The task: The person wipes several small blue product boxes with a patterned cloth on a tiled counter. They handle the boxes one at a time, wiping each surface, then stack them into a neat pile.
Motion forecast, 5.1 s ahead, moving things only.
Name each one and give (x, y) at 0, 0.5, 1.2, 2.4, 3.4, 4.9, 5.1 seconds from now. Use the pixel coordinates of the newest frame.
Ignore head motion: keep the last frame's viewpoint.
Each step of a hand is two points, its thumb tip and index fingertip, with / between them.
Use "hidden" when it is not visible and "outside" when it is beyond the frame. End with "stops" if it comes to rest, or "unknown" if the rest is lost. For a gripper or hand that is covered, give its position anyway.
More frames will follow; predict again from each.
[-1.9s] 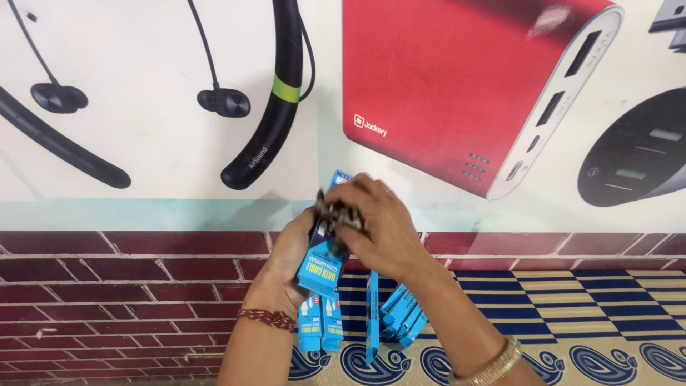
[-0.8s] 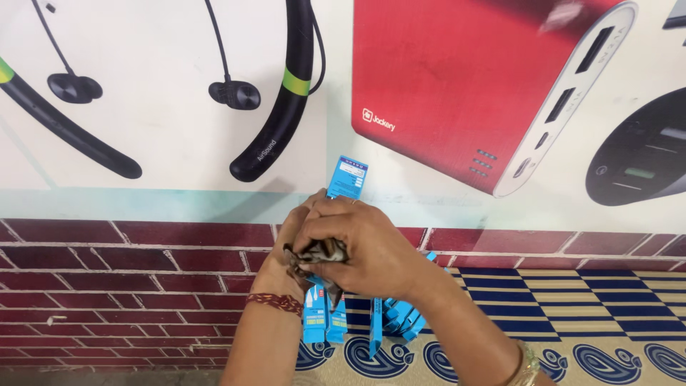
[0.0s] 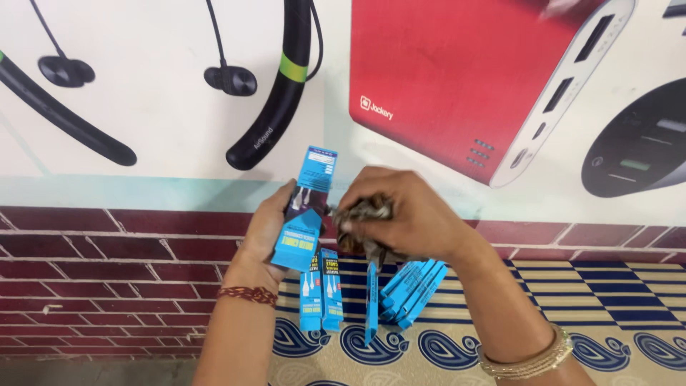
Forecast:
patterned brown cloth: (364, 220) (368, 170) (349, 180) (359, 177) (332, 210) (344, 206) (391, 172)
blue data cable box: (304, 209) (326, 229) (314, 231) (313, 237) (313, 232) (313, 239) (321, 228)
left hand: (293, 179)/(318, 190) (324, 190)/(346, 212) (313, 189)/(333, 209) (314, 196)/(336, 198) (311, 190)/(334, 201) (315, 198)/(329, 205) (320, 197)/(337, 212)
right hand: (346, 232)/(338, 216) (357, 164)/(363, 147) (340, 175)/(346, 158) (351, 178)/(352, 162) (333, 212)/(327, 188) (342, 211)/(339, 188) (393, 160)/(404, 145)

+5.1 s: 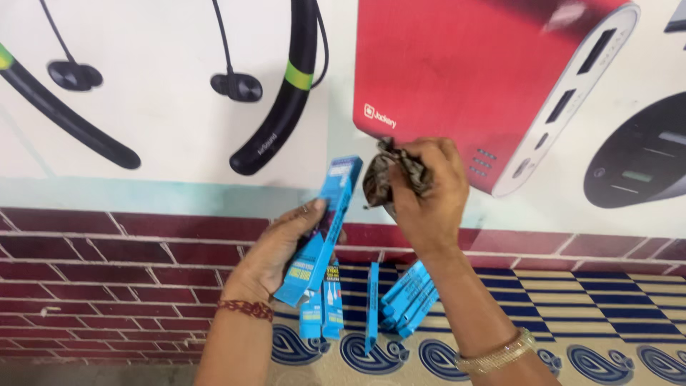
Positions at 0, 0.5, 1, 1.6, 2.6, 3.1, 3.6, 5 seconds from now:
patterned brown cloth: (392, 175) (313, 228) (307, 225) (328, 212) (337, 181) (333, 190) (296, 242) (348, 178)
blue data cable box: (322, 231) (322, 205) (313, 217) (314, 233) (314, 242) (306, 243) (294, 227) (309, 222)
left hand: (321, 199)/(337, 215) (307, 206)/(324, 205) (295, 204)/(315, 210) (321, 199)/(336, 219) (312, 192)/(335, 217) (301, 191)/(324, 207) (282, 199)/(312, 204) (313, 188)/(328, 204)
right hand: (394, 163)/(406, 148) (311, 238)/(308, 209) (308, 233)/(310, 206) (327, 215)/(330, 191) (333, 186)/(336, 164) (328, 200)/(335, 157) (279, 265)/(282, 225) (328, 167)/(334, 150)

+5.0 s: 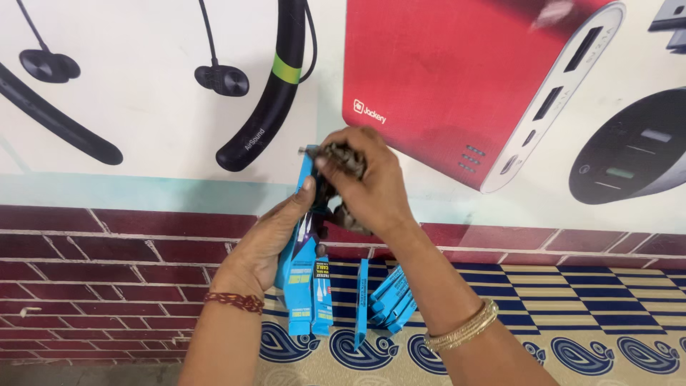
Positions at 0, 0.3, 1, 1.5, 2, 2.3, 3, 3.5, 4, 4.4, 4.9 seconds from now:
patterned brown cloth: (340, 175) (327, 191) (364, 279) stops
blue data cable box: (301, 220) (303, 226) (284, 226) (283, 220) (282, 220) (280, 222) (281, 219) (283, 218) (283, 220) (294, 219) (305, 227)
left hand: (305, 185)/(321, 202) (292, 170)/(322, 186) (258, 212)/(271, 208) (267, 198)/(284, 201) (289, 205)/(293, 209) (287, 204)/(291, 209) (285, 200)/(293, 207) (280, 198)/(287, 212) (286, 200)/(293, 207) (288, 204)/(286, 206) (299, 216)/(282, 215)
right hand: (320, 164)/(326, 147) (317, 190)/(322, 167) (327, 234)/(323, 225) (328, 236)/(322, 222) (330, 228)/(326, 211) (328, 231)/(325, 214) (332, 222)/(329, 207) (332, 232)/(321, 199) (335, 229)/(328, 207) (333, 219)/(335, 207) (326, 225)/(330, 206)

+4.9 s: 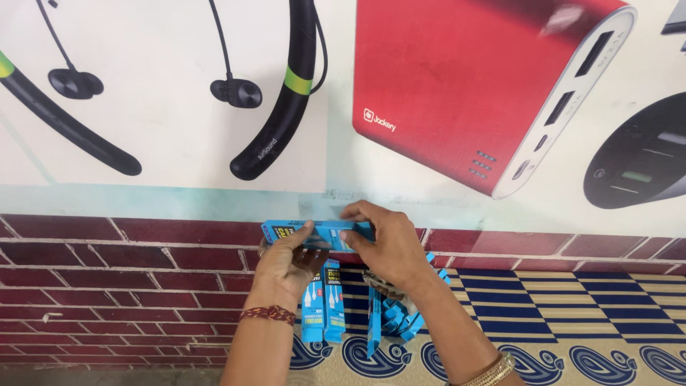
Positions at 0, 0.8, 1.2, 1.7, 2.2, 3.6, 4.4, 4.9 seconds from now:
patterned brown cloth: (384, 287) (384, 287) (384, 287) (370, 235) (383, 244) (338, 220) (333, 204) (373, 189)
blue data cable box: (318, 235) (288, 270) (287, 297) (290, 323) stops
blue data cable box: (374, 316) (374, 316) (374, 316) (374, 316) (370, 297) (350, 242) (345, 264) (359, 254)
left hand: (311, 224)/(294, 223) (273, 250)/(263, 239) (278, 277)/(275, 264) (334, 266)/(330, 258) (373, 290)/(358, 268) (329, 220)/(348, 219) (336, 229)/(352, 213) (346, 226)/(354, 225)
right hand: (339, 233)/(343, 214) (337, 266)/(341, 257) (341, 266)/(342, 256) (372, 270)/(375, 228) (390, 268)/(392, 248) (343, 226)/(351, 198) (363, 219)/(352, 190) (373, 202)/(390, 172)

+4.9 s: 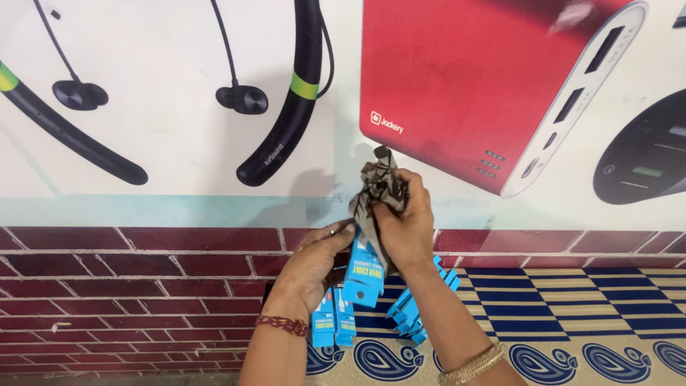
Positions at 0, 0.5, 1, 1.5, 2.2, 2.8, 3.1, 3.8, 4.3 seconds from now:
patterned brown cloth: (379, 195) (389, 192) (374, 195) (377, 196) (384, 184) (339, 184) (336, 168) (380, 146) (338, 180)
blue data cable box: (366, 257) (372, 243) (354, 233) (365, 246) (371, 228) (338, 243) (332, 232) (335, 242) (322, 242)
left hand: (351, 229)/(359, 227) (391, 266)/(367, 233) (365, 249)/(353, 233) (373, 248)/(375, 250) (370, 248)/(355, 208) (290, 179)/(352, 182) (279, 178)/(346, 180) (331, 193)/(351, 208) (315, 203)/(334, 191)
right hand: (378, 204)/(394, 174) (390, 203)/(404, 179) (365, 205)/(388, 172) (376, 208)/(388, 179) (382, 195)/(389, 171) (344, 203)/(351, 171) (340, 184)/(349, 153) (373, 141)/(387, 120) (336, 212)/(339, 190)

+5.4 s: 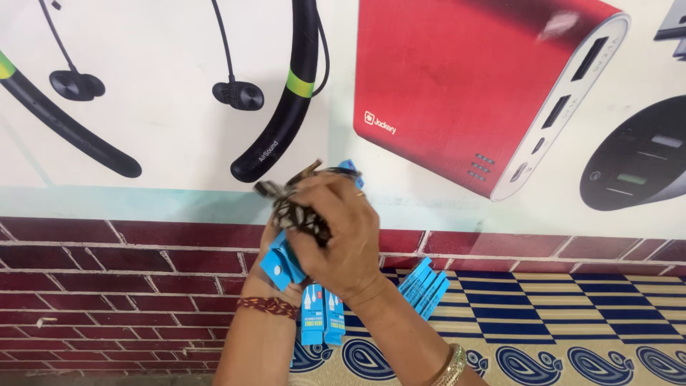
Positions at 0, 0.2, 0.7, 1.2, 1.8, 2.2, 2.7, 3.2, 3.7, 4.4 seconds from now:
patterned brown cloth: (298, 207) (330, 172) (320, 188) (332, 188) (316, 195) (334, 174) (311, 187) (310, 186) (299, 203) (291, 205)
blue data cable box: (303, 233) (300, 236) (298, 242) (303, 246) (298, 247) (300, 244) (310, 260) (311, 268) (302, 274) (295, 274)
left hand: (288, 196)/(314, 184) (316, 191)/(332, 188) (303, 196)/(321, 198) (310, 204)/(326, 195) (304, 205)/(319, 205) (278, 204)/(290, 188) (275, 187)/(316, 192) (266, 187)/(324, 196) (263, 183)/(312, 189) (250, 181)/(289, 174)
right hand: (301, 225)/(305, 201) (326, 183)/(334, 165) (312, 200)/(322, 179) (313, 190)/(331, 182) (304, 203)/(317, 186) (312, 182)/(328, 161) (304, 196)/(308, 169) (306, 197)/(308, 172) (298, 212)/(303, 182) (290, 222)/(293, 190)

